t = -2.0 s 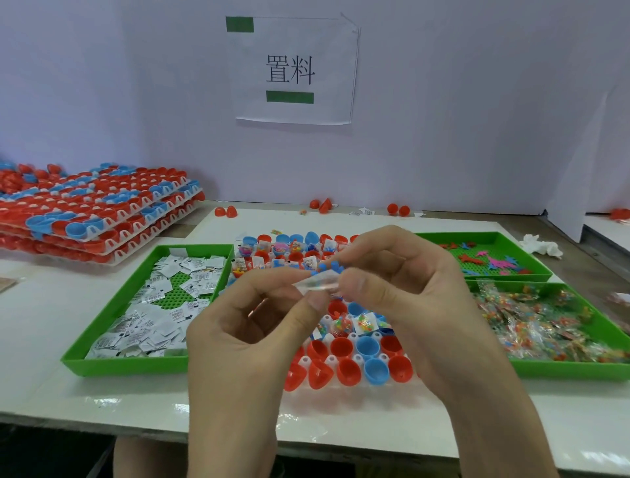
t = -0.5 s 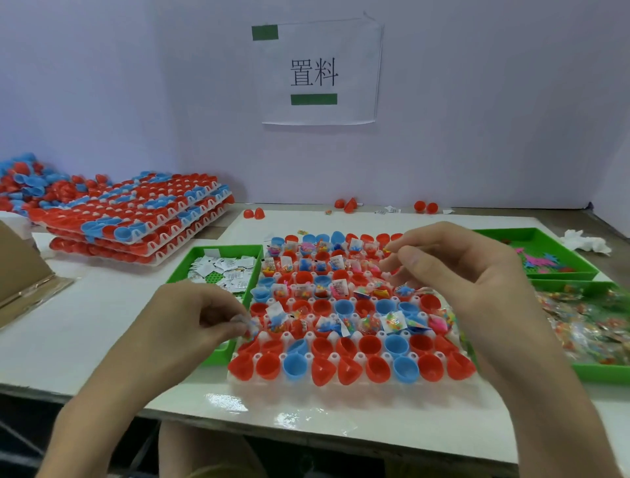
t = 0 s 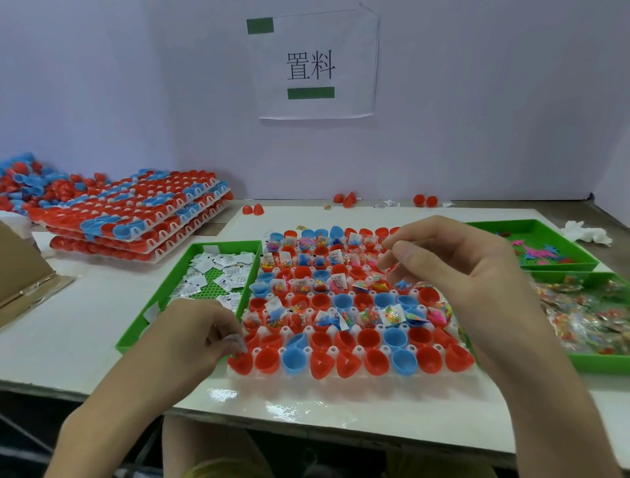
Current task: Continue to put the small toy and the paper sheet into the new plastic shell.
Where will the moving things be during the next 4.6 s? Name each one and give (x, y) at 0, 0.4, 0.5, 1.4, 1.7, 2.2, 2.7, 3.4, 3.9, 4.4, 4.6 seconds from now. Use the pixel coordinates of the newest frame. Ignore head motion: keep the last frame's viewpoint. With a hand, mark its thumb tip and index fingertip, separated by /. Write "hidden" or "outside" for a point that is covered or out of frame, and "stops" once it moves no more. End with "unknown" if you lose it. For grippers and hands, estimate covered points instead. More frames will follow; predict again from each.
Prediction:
white paper slip: hidden hidden hidden hidden hidden hidden (190, 313) (367, 248) (373, 278) (368, 268) (370, 275)
clear packet of colorful toy parts: hidden hidden hidden hidden hidden hidden (490, 278) (395, 256) (392, 275) (370, 273) (371, 279)
left hand: (246, 344)/(249, 348) (248, 345)/(253, 348) (246, 345)/(252, 351) (249, 353)/(252, 354) (250, 356)/(253, 351) (205, 305)/(212, 285) (206, 311)/(203, 311) (360, 247)/(362, 233) (391, 283)/(388, 251) (368, 280)/(361, 241) (367, 289)/(364, 248)
right hand: (392, 244)/(386, 244) (389, 246)/(382, 248) (390, 247)/(381, 247) (391, 245)/(383, 246) (476, 235)/(471, 234) (471, 304)/(472, 293) (487, 272)/(483, 268) (395, 265)/(404, 233) (410, 262)/(400, 245) (463, 288)/(475, 261) (462, 275)/(468, 252)

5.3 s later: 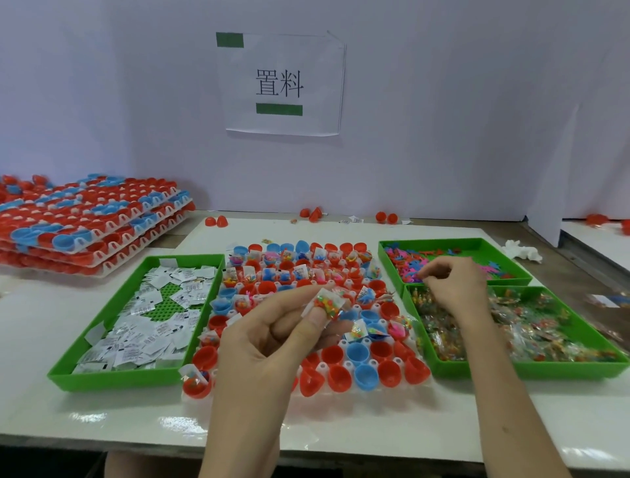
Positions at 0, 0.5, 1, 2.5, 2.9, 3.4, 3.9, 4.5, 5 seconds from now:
white paper slip: (326, 303) (340, 306) (341, 307) (327, 290) (318, 295) (248, 349) (226, 367) (227, 372) (228, 375)
clear packet of colorful toy parts: (329, 306) (342, 309) (342, 311) (327, 290) (315, 296) (248, 349) (226, 371) (226, 374) (227, 377)
small green plastic toy: hidden (418, 275) (436, 265) (337, 291) (324, 294) hidden hidden hidden hidden
left hand: (324, 316)/(323, 278) (341, 321)/(342, 283) (340, 322)/(338, 280) (343, 305)/(331, 281) (321, 312)/(320, 281) (249, 344)/(265, 338) (233, 362)/(248, 352) (247, 362)/(256, 356) (239, 368)/(251, 348)
right hand: (423, 279)/(415, 274) (420, 276)/(412, 274) (438, 251)/(439, 245) (341, 276)/(341, 253) (322, 298)/(328, 272) (368, 256)/(363, 248) (359, 260)/(352, 260) (355, 264)/(349, 264) (394, 253)/(384, 250)

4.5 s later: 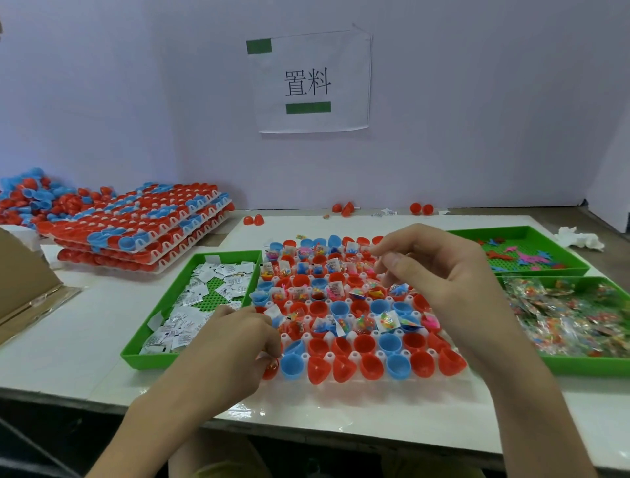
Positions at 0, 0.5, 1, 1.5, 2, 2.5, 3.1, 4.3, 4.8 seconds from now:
white paper slip: hidden hidden hidden hidden (223, 294) (204, 280) (266, 242) (349, 278) (336, 283)
clear packet of orange and yellow toy parts: hidden hidden hidden (475, 293) (491, 259) (480, 248) (383, 249) (353, 283) (339, 285)
left hand: (283, 348)/(292, 344) (276, 353)/(286, 335) (228, 309)/(229, 297) (239, 301)/(242, 293) (228, 289)/(227, 298) (207, 277)/(207, 277) (252, 223)/(252, 220) (358, 296)/(349, 261) (344, 300)/(336, 261)
right hand: (381, 255)/(373, 254) (420, 243)/(408, 241) (485, 288)/(485, 272) (478, 291)/(474, 291) (495, 263)/(493, 257) (487, 255)/(485, 251) (398, 244)/(384, 251) (430, 274)/(422, 265) (439, 264)/(431, 258)

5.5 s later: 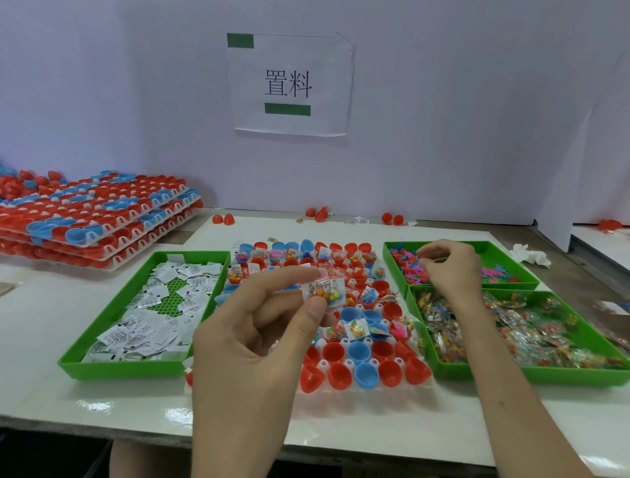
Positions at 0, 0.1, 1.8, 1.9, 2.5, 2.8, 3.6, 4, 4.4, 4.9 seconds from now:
white paper slip: (324, 291) (325, 291) (325, 287) (322, 287) (258, 346) (259, 352) (260, 367) (261, 374) stops
clear packet of orange and yellow toy parts: (328, 294) (329, 295) (325, 292) (322, 293) (260, 348) hidden hidden hidden (259, 376) (259, 376)
small pink plastic toy: (420, 263) (418, 261) (325, 276) (321, 275) hidden hidden hidden hidden hidden hidden
left hand: (330, 304)/(320, 268) (333, 308)/(327, 268) (359, 304)/(327, 270) (335, 319)/(321, 279) (258, 349)/(267, 351) (267, 350)/(275, 352) (263, 366)/(274, 373) (269, 370)/(283, 358) (205, 296)/(213, 282) (204, 298)/(204, 300)
right hand: (421, 260)/(415, 253) (419, 259)/(417, 250) (327, 302)/(329, 265) (327, 301)/(328, 265) (367, 248)/(358, 243) (361, 251)/(353, 246) (384, 244)/(374, 242) (389, 244)/(379, 241) (415, 243)/(406, 237) (447, 241)/(436, 234)

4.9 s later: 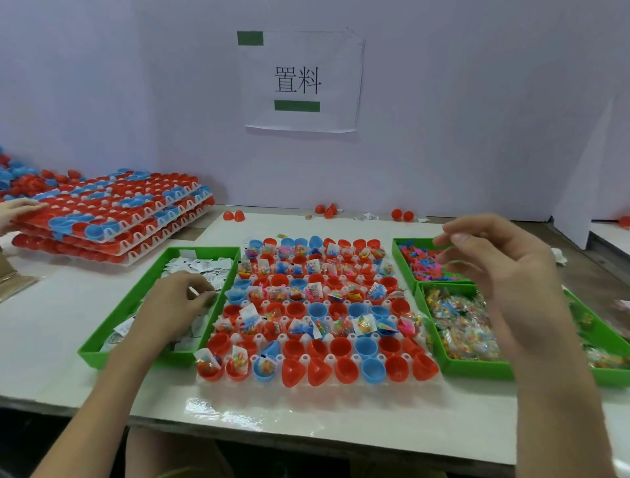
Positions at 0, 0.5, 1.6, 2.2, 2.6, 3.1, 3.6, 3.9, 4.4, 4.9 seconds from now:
white paper slip: hidden (201, 278) (199, 269) (276, 207) (335, 241) (369, 270) (395, 273) (365, 258) (367, 271) (379, 283)
small blue plastic toy: hidden (440, 264) (453, 254) (422, 244) (390, 297) (389, 282) (400, 275) (367, 259) (364, 262) (361, 265)
left hand: (215, 292)/(215, 294) (202, 277)/(206, 276) (200, 274)/(198, 263) (277, 204)/(288, 208) (340, 239)/(355, 234) (381, 272)/(390, 269) (411, 278)/(417, 273) (372, 256)/(383, 250) (358, 263)/(369, 258) (370, 270)/(382, 259)
right hand: (455, 236)/(444, 229) (436, 267)/(431, 265) (460, 237)/(451, 238) (417, 195)/(400, 193) (362, 242)/(350, 234) (389, 215)/(383, 226) (406, 215)/(395, 243) (373, 238)/(376, 239) (378, 249)/(394, 236) (360, 249)/(353, 249)

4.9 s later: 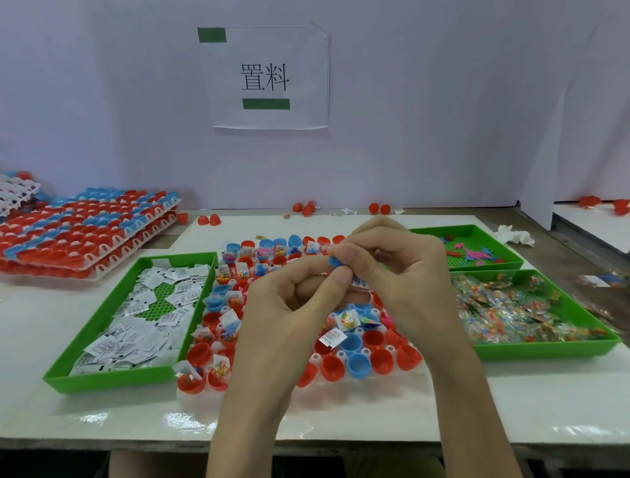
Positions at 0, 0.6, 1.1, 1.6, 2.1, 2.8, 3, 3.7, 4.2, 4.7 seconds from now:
white paper slip: (355, 279) (351, 276) (357, 278) (356, 278) (343, 270) (319, 269) (310, 282) hidden hidden hidden
small blue plastic toy: (337, 262) (339, 268) (344, 269) (344, 269) (332, 269) (312, 273) (305, 285) (279, 348) stops
clear packet of small toy parts: hidden (415, 295) (411, 290) (429, 266) (398, 265) (321, 262) (315, 270) (273, 355) stops
left hand: (346, 267)/(358, 255) (342, 273)/(344, 264) (345, 273)/(348, 263) (345, 273)/(348, 263) (338, 276)/(336, 259) (322, 282)/(315, 274) (314, 299)/(304, 289) (284, 363)/(276, 290) (281, 359)/(278, 298) (279, 357)/(279, 311)
right hand: (335, 247)/(328, 246) (411, 297)/(407, 290) (402, 289)/(405, 291) (435, 262)/(426, 267) (346, 268)/(340, 265) (313, 271)/(321, 259) (307, 279)/(310, 268) (270, 354)/(275, 353) stops

